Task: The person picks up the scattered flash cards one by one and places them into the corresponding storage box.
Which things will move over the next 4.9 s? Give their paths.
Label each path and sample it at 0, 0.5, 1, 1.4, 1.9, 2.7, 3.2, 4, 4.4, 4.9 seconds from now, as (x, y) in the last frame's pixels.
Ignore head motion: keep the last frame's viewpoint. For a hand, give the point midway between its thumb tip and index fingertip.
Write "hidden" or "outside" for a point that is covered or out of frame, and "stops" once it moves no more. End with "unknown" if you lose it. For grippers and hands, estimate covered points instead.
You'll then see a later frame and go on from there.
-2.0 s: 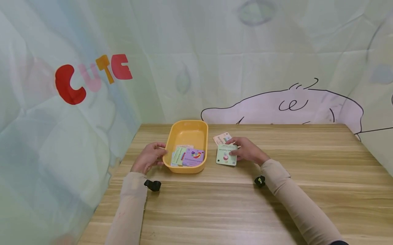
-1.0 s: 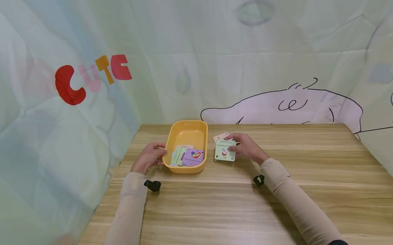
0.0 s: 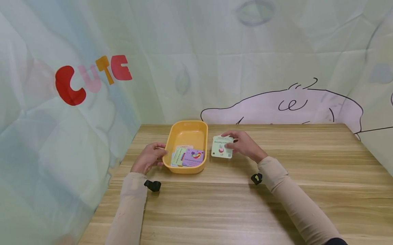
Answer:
light green flash card: (222, 147) (220, 145) (218, 144) (218, 142) (212, 141) (204, 141) (200, 141) (195, 142) stops
right hand: (216, 141) (213, 139) (211, 137) (211, 136) (206, 135) (198, 135) (194, 135) (189, 136) stops

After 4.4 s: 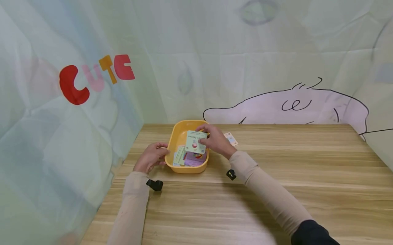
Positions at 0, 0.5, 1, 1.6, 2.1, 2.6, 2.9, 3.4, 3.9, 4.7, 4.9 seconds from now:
light green flash card: (196, 142) (195, 143) (192, 159) stops
right hand: (190, 136) (189, 137) (192, 137) (198, 135) (206, 133) (214, 133) (217, 133) (219, 136) (219, 143) (223, 139) (224, 138)

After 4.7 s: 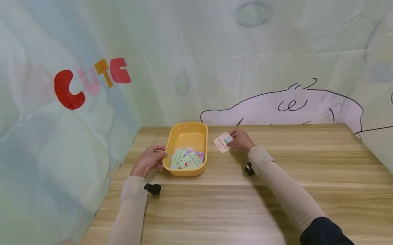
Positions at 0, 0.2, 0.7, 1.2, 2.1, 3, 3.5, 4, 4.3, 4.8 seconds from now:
right hand: (221, 140) (222, 140) (221, 137) (221, 136) (220, 135) (218, 136) (216, 136) (213, 136) (214, 134) (212, 132)

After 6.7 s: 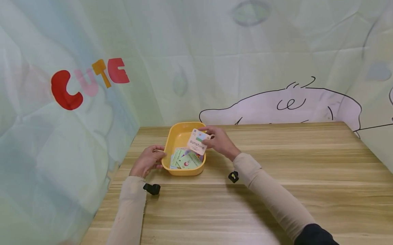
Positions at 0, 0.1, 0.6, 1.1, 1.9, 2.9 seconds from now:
pink sunshine flash card: (198, 142) (198, 142) (194, 142) (193, 142) (190, 160) (190, 160)

